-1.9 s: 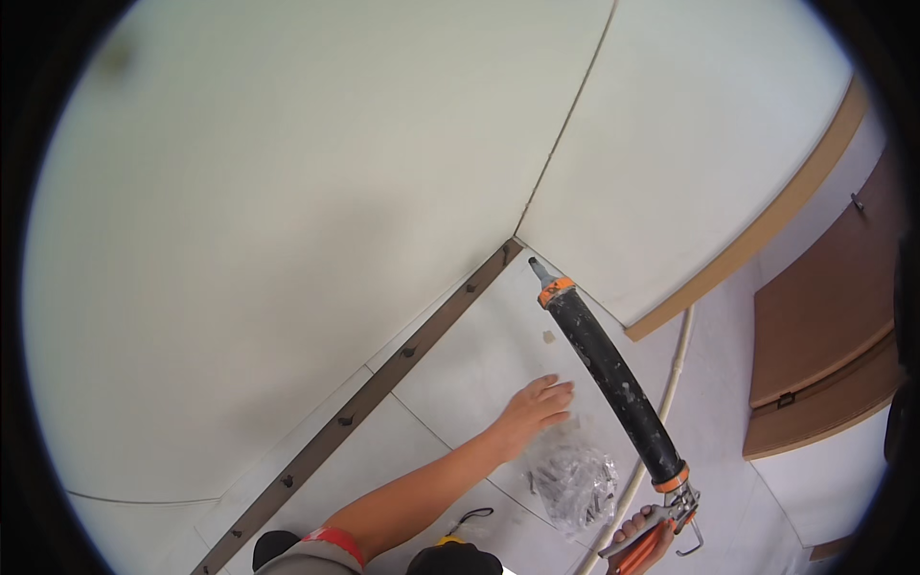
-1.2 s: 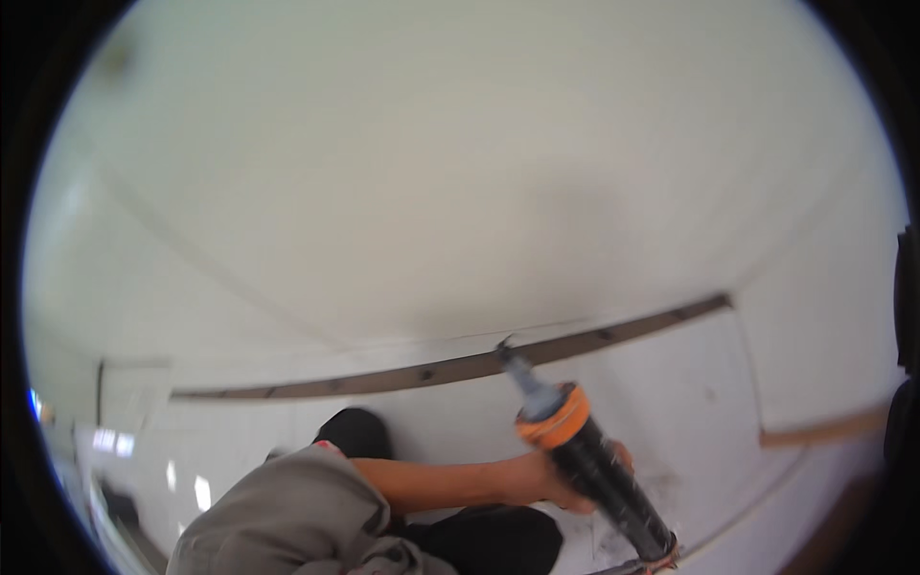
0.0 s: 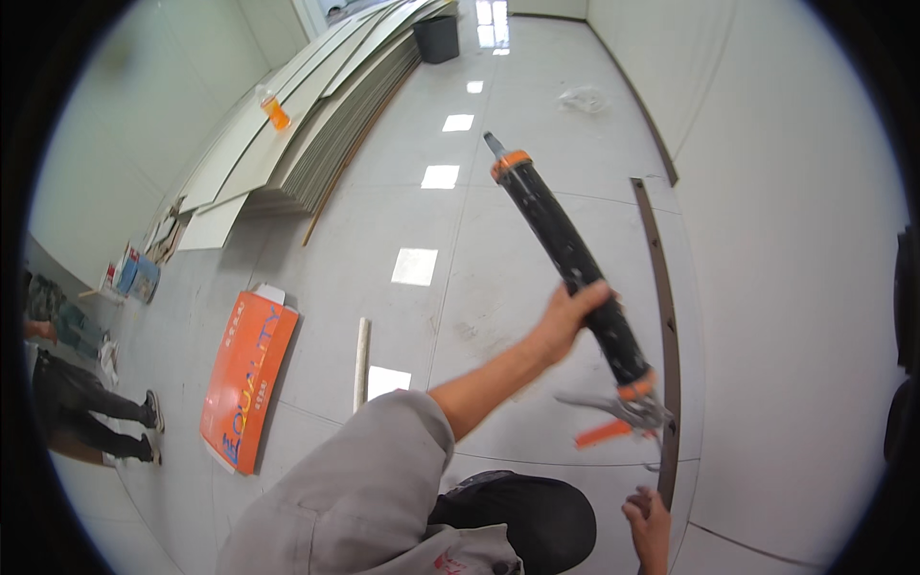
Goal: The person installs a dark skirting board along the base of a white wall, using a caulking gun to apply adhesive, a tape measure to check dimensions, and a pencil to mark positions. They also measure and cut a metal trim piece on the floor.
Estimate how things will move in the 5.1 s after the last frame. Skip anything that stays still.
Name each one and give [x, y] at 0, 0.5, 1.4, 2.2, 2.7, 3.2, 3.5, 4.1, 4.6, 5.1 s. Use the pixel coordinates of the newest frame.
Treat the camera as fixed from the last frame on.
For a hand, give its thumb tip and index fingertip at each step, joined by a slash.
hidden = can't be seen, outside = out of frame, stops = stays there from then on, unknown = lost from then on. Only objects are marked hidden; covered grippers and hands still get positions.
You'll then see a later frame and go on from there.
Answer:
black and orange caulking gun: [585, 280] [412, 265] hidden [494, 352] [494, 352] [494, 352] [494, 352] hidden hidden hidden
long dark brown skirting board: [671, 453] [663, 479] [656, 426] [646, 509] [623, 519] [630, 542] [642, 542] [677, 424] [683, 460] [690, 395]
left hand: [602, 288]/[601, 282] [422, 269]/[414, 266] unknown
right hand: [633, 508]/[644, 494] [639, 556]/[649, 550] outside outside [636, 571]/[651, 567] outside outside [610, 566]/[609, 572] [698, 443]/[700, 443] [731, 383]/[735, 376]

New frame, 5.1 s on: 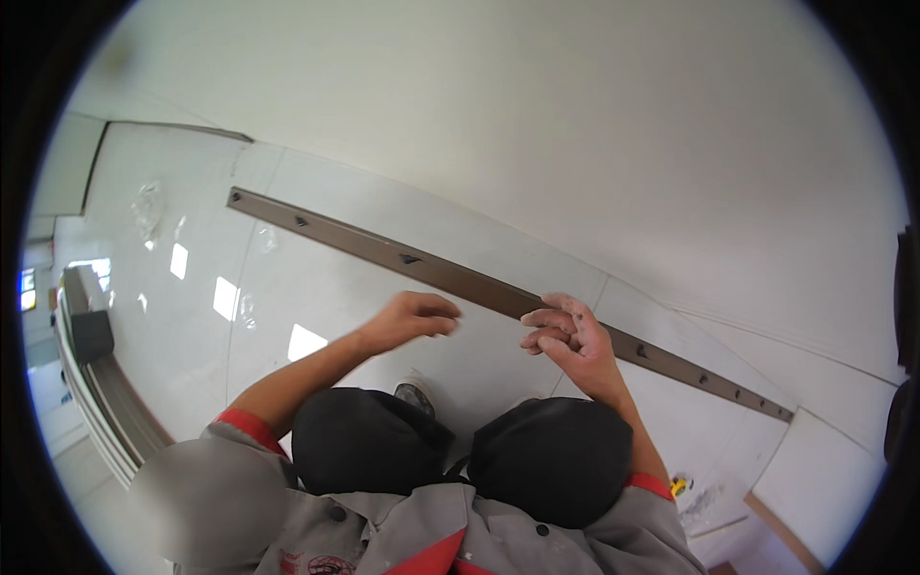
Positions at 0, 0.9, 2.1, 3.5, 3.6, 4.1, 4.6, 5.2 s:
long dark brown skirting board: [532, 308] [532, 308] [531, 313] [542, 313] [547, 318] [542, 325] [542, 332] [535, 309]
left hand: [447, 326]/[452, 315] [354, 293]/[365, 275] [345, 268]/[359, 235] [336, 248]/[343, 240] [336, 249]/[345, 241] [329, 249]/[335, 245] [349, 258]/[351, 249] [285, 203]/[283, 208]
right hand: [548, 337]/[545, 299] [392, 276]/[351, 220] [458, 311]/[468, 302] [609, 323]/[612, 326] [633, 343]/[634, 345] [599, 350]/[603, 344] [625, 380]/[628, 374] [643, 364]/[646, 365]

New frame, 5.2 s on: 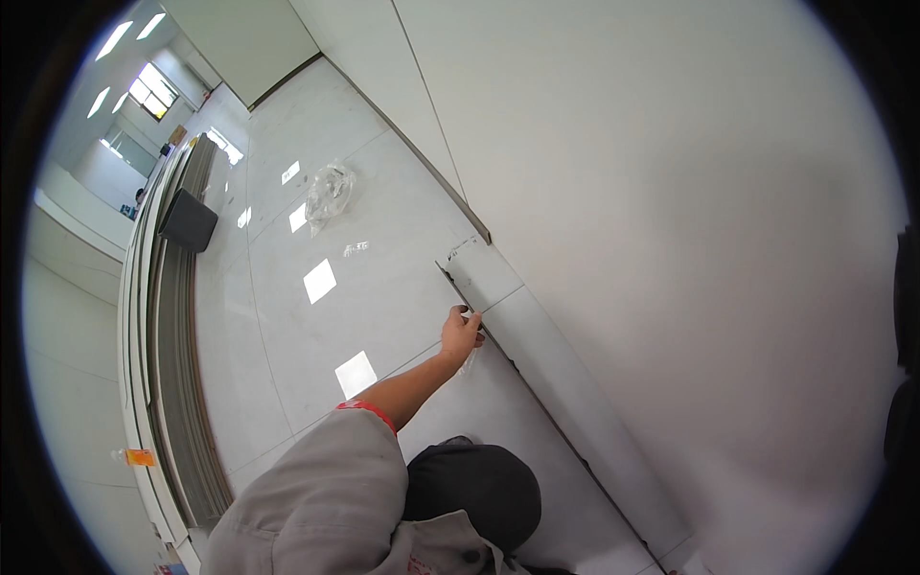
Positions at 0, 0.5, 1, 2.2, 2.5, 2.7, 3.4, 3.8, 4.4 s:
long dark brown skirting board: [611, 499] [611, 506] [613, 513] [618, 490] [617, 487] [621, 488] [622, 482] stops
left hand: [478, 314]/[468, 311] [442, 291]/[441, 295] [418, 267]/[405, 260] [518, 298]/[502, 280] [526, 296]/[513, 289] [530, 295]/[516, 289] stops
right hand: outside [654, 558]/[655, 554] [647, 551]/[648, 550] outside outside outside outside outside outside

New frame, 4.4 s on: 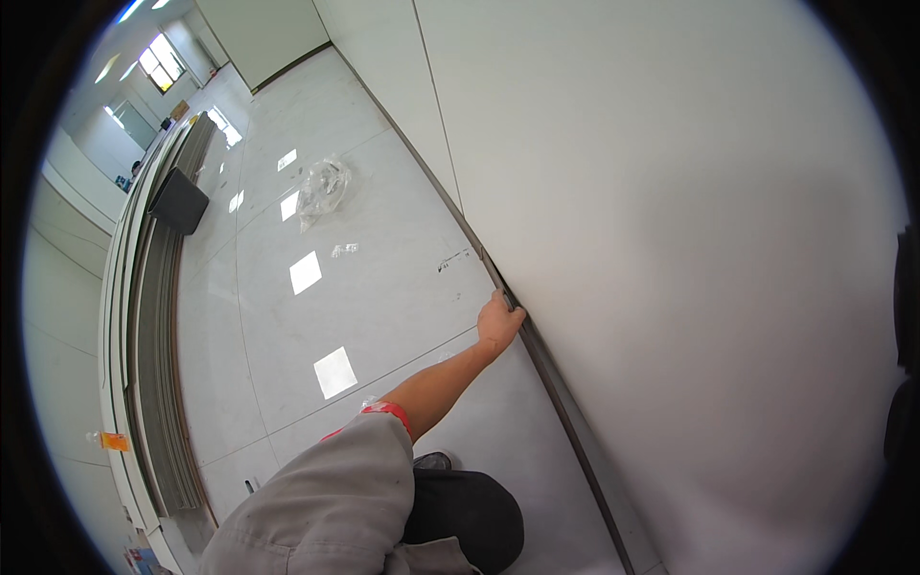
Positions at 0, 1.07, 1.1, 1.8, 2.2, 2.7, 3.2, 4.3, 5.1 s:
long dark brown skirting board: [602, 503] [609, 498] [609, 498] [621, 501] [626, 496] [626, 490] [622, 483] [623, 490] [628, 500]
left hand: [518, 310]/[504, 302] [516, 306]/[502, 295] [515, 306]/[501, 295] [517, 303]/[509, 288] [516, 302]/[509, 284] [516, 301]/[506, 285] [516, 296]/[503, 281] [504, 281]/[488, 263] [552, 364]/[551, 363]
right hand: outside outside outside outside outside outside [602, 513]/[610, 504] [593, 521]/[603, 511] [593, 548]/[603, 535]

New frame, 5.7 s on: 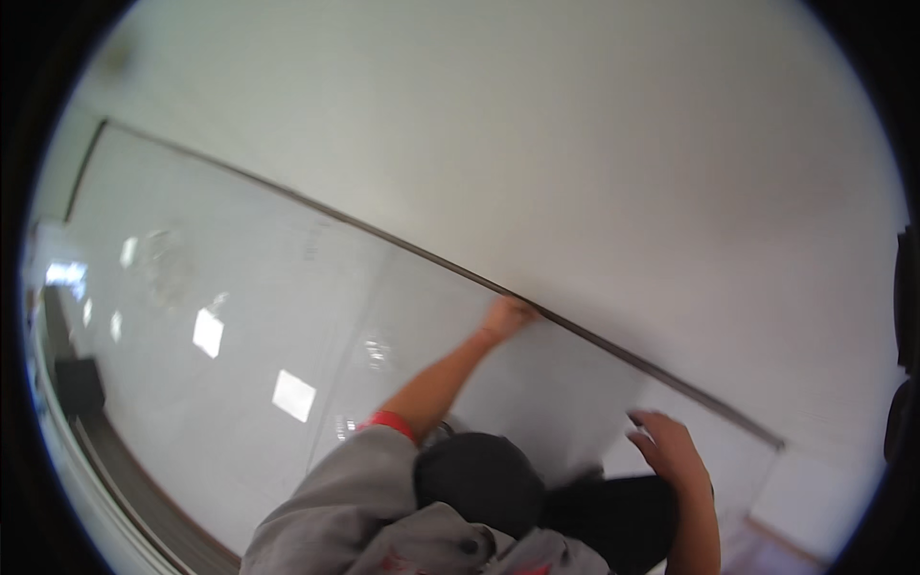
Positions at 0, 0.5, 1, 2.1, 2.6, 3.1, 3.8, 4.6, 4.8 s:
long dark brown skirting board: [604, 345] [589, 336] [605, 344] [630, 369] [628, 353] stops
left hand: [536, 318]/[533, 315] [386, 241]/[389, 241] [333, 208]/[330, 194] [324, 229]/[320, 219] [300, 194]/[298, 184] [291, 185]/[306, 178] [560, 358]/[563, 344] [597, 411]/[594, 391] [672, 441]/[670, 425]
right hand: [632, 438]/[635, 418] [623, 434]/[624, 416] [637, 426]/[637, 411] [700, 462]/[701, 450] [725, 446]/[726, 440] [726, 418]/[726, 406] [684, 480]/[684, 474] [644, 497]/[646, 498] [624, 525]/[633, 522]

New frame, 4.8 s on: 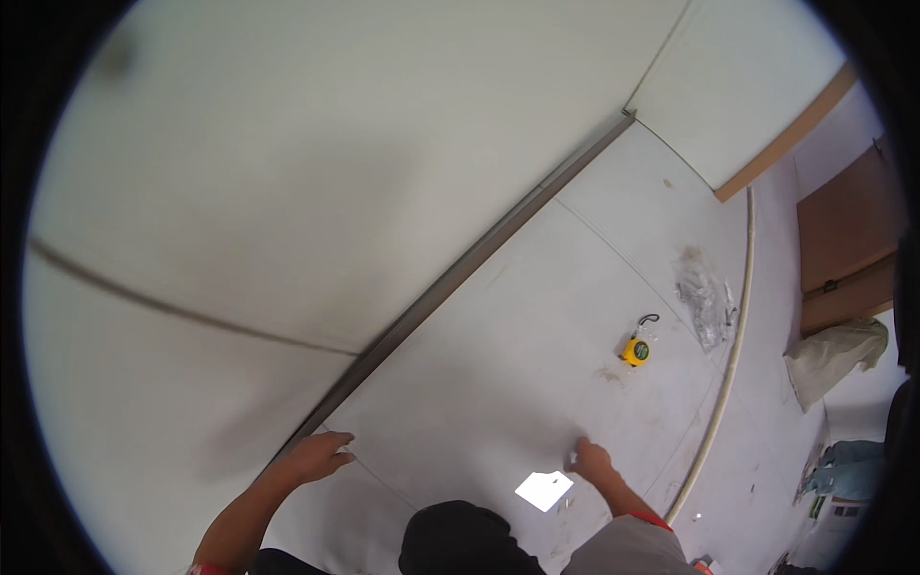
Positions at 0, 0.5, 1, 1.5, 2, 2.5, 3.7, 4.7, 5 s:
long dark brown skirting board: [331, 402] [331, 402] [331, 402] [331, 402] [331, 402] [331, 402] [331, 402] [331, 402] [571, 150]
yellow tape measure: [634, 351] [634, 351] [634, 351] [658, 312] [676, 279] [693, 298] [680, 209] [646, 189] [650, 192]
left hand: [354, 459]/[352, 438] [496, 330]/[497, 310] [526, 284]/[529, 257] [527, 297]/[531, 273] [522, 289]/[520, 279] [564, 314]/[563, 327] [559, 283]/[547, 274] [601, 195]/[591, 189] [610, 148]/[603, 147]
right hand: [564, 468]/[577, 449] [556, 463]/[559, 452] [613, 384]/[634, 375] [697, 374]/[697, 357] [671, 302]/[667, 285] [691, 317]/[692, 297] [676, 226]/[674, 210] [645, 206]/[638, 191] [642, 194]/[638, 188]

